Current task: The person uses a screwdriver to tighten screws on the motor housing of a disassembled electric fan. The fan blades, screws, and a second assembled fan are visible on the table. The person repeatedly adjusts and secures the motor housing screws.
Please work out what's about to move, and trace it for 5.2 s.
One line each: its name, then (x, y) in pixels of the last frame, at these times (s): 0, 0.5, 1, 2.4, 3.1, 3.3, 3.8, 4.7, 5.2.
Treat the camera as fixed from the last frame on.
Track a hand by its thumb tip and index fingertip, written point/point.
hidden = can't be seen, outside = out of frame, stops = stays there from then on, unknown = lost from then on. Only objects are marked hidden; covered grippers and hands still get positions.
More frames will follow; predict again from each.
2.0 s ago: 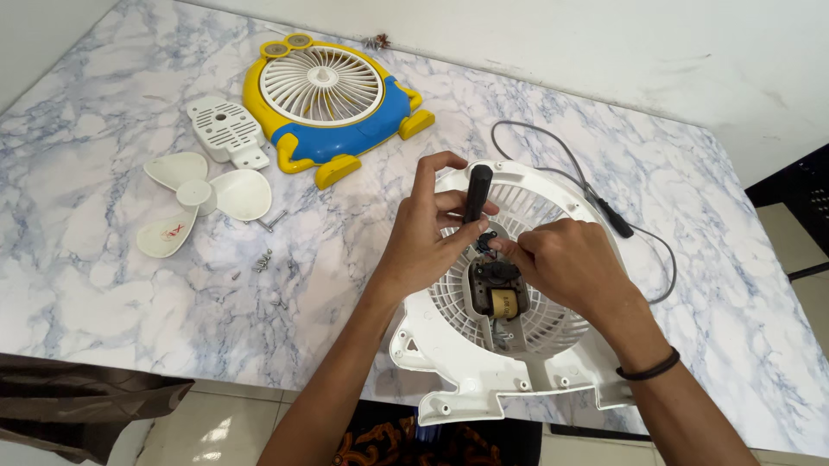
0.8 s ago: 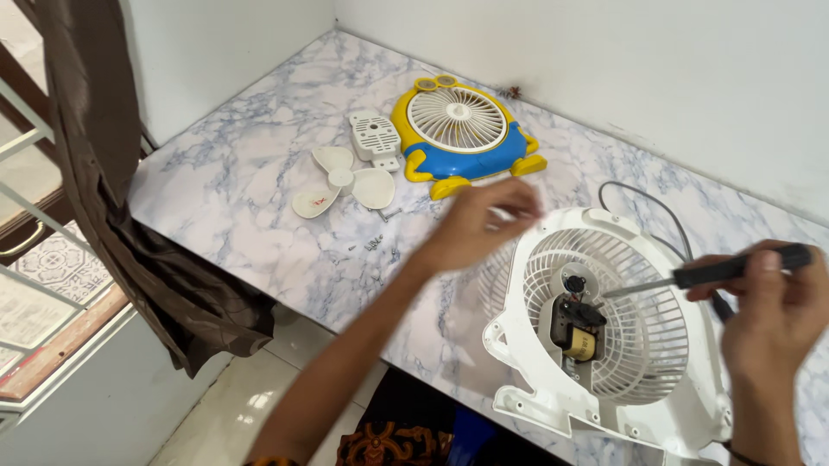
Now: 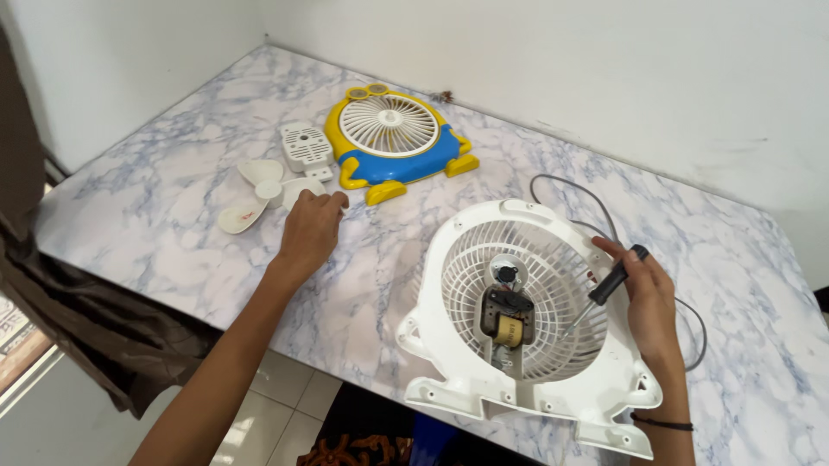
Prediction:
black-handled screwdriver: (605, 289) (603, 294) (598, 292) (575, 270) (576, 269) (577, 269) (577, 273) (565, 264) (563, 258)
left hand: (341, 213)/(348, 204) (546, 277)/(553, 275) (528, 293)/(530, 298) (532, 302)/(544, 263) (531, 301)/(547, 269) (532, 299)/(550, 271) (532, 302)/(546, 267) (531, 311)/(556, 258) (554, 274)/(563, 222)
right hand: (631, 250)/(600, 245) (628, 258)/(600, 247) (622, 258)/(598, 250) (589, 249)/(596, 249) (593, 250)/(599, 249) (594, 250)/(599, 249) (596, 251)/(601, 252) (568, 247)/(590, 229) (563, 233)/(569, 214)

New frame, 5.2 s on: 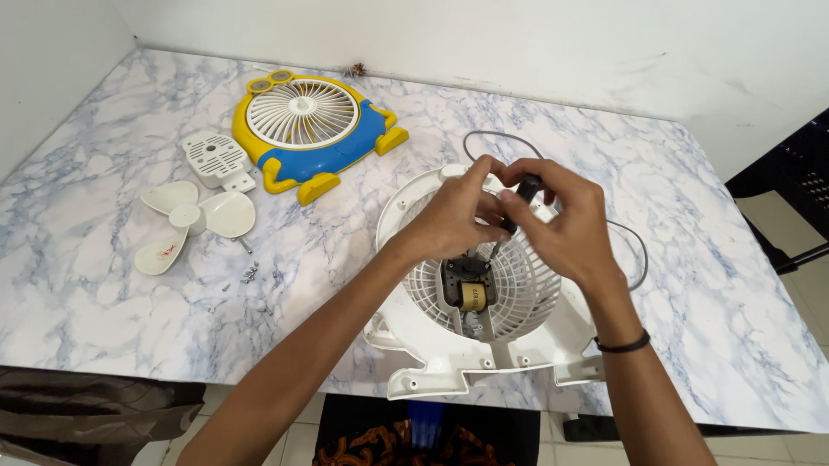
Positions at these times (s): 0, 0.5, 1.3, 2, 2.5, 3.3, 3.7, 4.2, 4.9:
right hand: (507, 196)/(508, 175) (506, 208)/(536, 189) (520, 218)/(516, 192) (525, 213)/(515, 181) (507, 225)/(529, 200) (519, 216)/(518, 183) (514, 214)/(524, 187) (526, 210)/(518, 176) (509, 220)/(521, 189)

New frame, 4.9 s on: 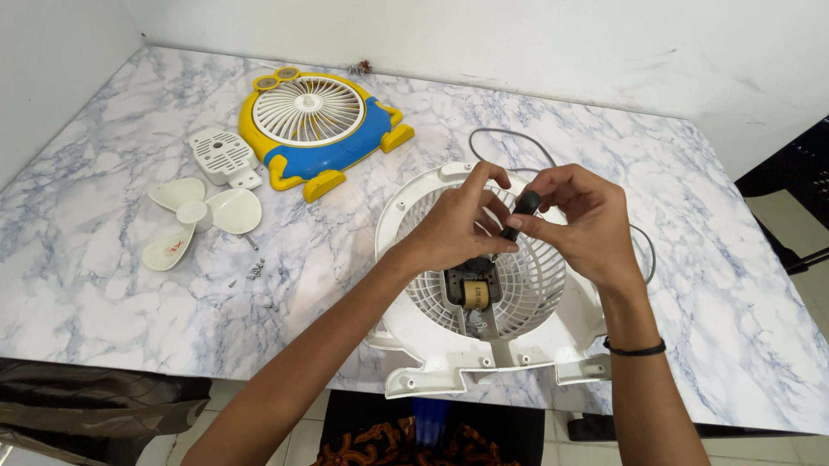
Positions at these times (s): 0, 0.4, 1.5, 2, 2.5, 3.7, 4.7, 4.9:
left hand: (512, 249)/(504, 186) (503, 243)/(508, 183) (511, 250)/(507, 192) (508, 248)/(507, 182) (505, 246)/(508, 180) (501, 244)/(504, 172) (491, 242)/(501, 225) (495, 256)/(503, 233)

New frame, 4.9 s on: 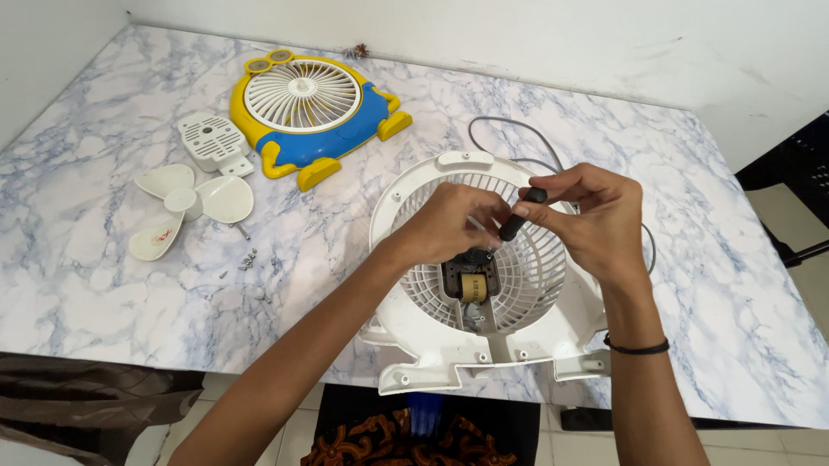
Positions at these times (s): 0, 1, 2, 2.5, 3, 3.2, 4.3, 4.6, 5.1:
left hand: (499, 245)/(506, 221) (504, 245)/(519, 205) (514, 247)/(507, 173) (517, 242)/(515, 189) (514, 246)/(511, 182) (516, 241)/(521, 192) (524, 238)/(517, 187) (518, 236)/(521, 191) (522, 230)/(514, 180)
right hand: (522, 207)/(536, 190) (517, 211)/(526, 187) (506, 221)/(525, 207) (524, 216)/(512, 186) (512, 214)/(545, 206) (521, 209)/(538, 191) (507, 203)/(540, 207) (509, 197)/(552, 208) (521, 201)/(519, 178)

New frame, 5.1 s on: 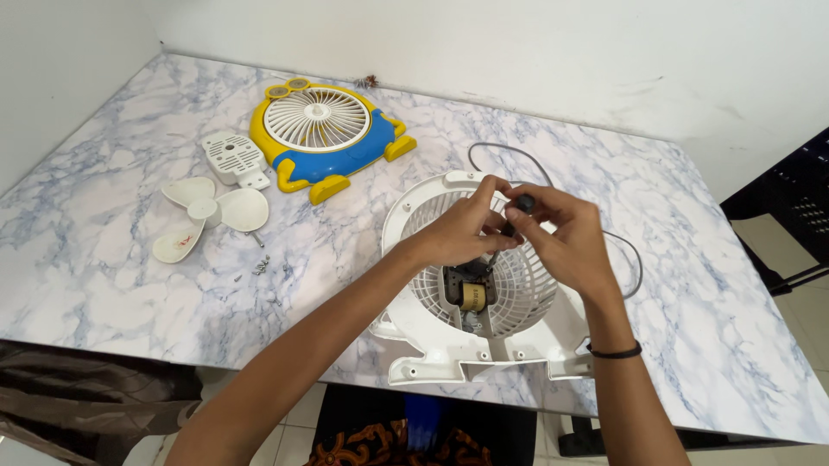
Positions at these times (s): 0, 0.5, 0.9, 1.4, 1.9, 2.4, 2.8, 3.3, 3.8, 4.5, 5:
black-handled screwdriver: (509, 227) (511, 222) (549, 218) (565, 217) (557, 216) (543, 223) (492, 229) (482, 234) (476, 235) (472, 232) (467, 228)
left hand: (514, 242)/(506, 197) (447, 253)/(468, 219) (473, 264)/(491, 242) (477, 253)/(471, 256) (474, 256)/(472, 257) (488, 267)/(463, 260) (447, 248)/(459, 238) (433, 261)/(458, 230) (427, 260)/(460, 233) (478, 256)/(469, 193) (467, 242)/(460, 207)
right hand: (512, 214)/(510, 194) (528, 191)/(532, 180) (567, 171)/(562, 170) (594, 163)/(585, 159) (577, 166)/(573, 159) (557, 171)/(558, 164) (500, 209)/(509, 190) (480, 221)/(490, 200) (478, 221)/(487, 199) (481, 223)/(460, 201) (470, 214)/(471, 194)

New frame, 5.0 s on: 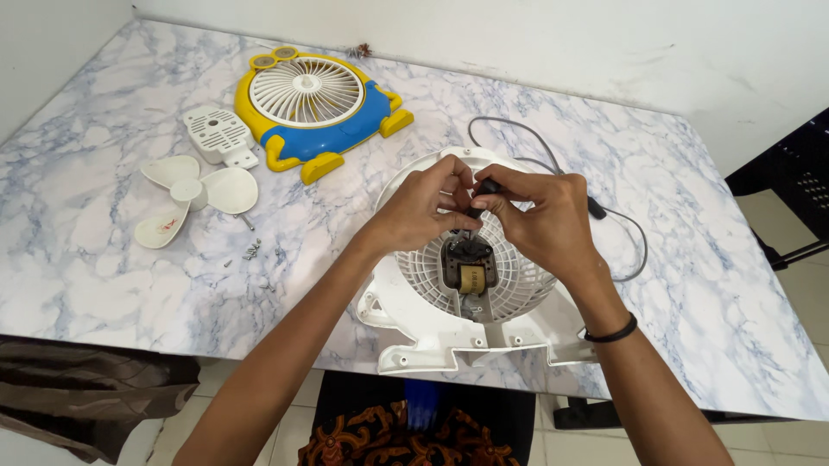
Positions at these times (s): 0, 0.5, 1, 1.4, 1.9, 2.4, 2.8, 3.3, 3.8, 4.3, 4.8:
black-handled screwdriver: (474, 210) (474, 217) (470, 210) (467, 210) (528, 170) (590, 243) (583, 244) (580, 249) (584, 249) (585, 255) (585, 258)
white fan housing with motor: (475, 264) (475, 264) (475, 264) (475, 264) (475, 264) (495, 267) stops
left hand: (473, 224)/(466, 187) (479, 240)/(468, 190) (483, 229)/(458, 184) (470, 224)/(457, 186) (466, 234)/(467, 176) (479, 254)/(496, 240) (474, 258)/(501, 239) (470, 256)/(487, 243) (474, 245)/(479, 246) (493, 244)/(480, 238) (482, 235)/(479, 235)
right hand: (478, 195)/(480, 173) (471, 206)/(478, 182) (477, 202)/(455, 183) (467, 202)/(466, 176) (575, 121)/(573, 105) (586, 186)/(565, 192) (580, 184)/(561, 187) (575, 192)/(557, 194) (578, 188)/(559, 189) (584, 196)/(566, 199) (583, 197)/(564, 199)

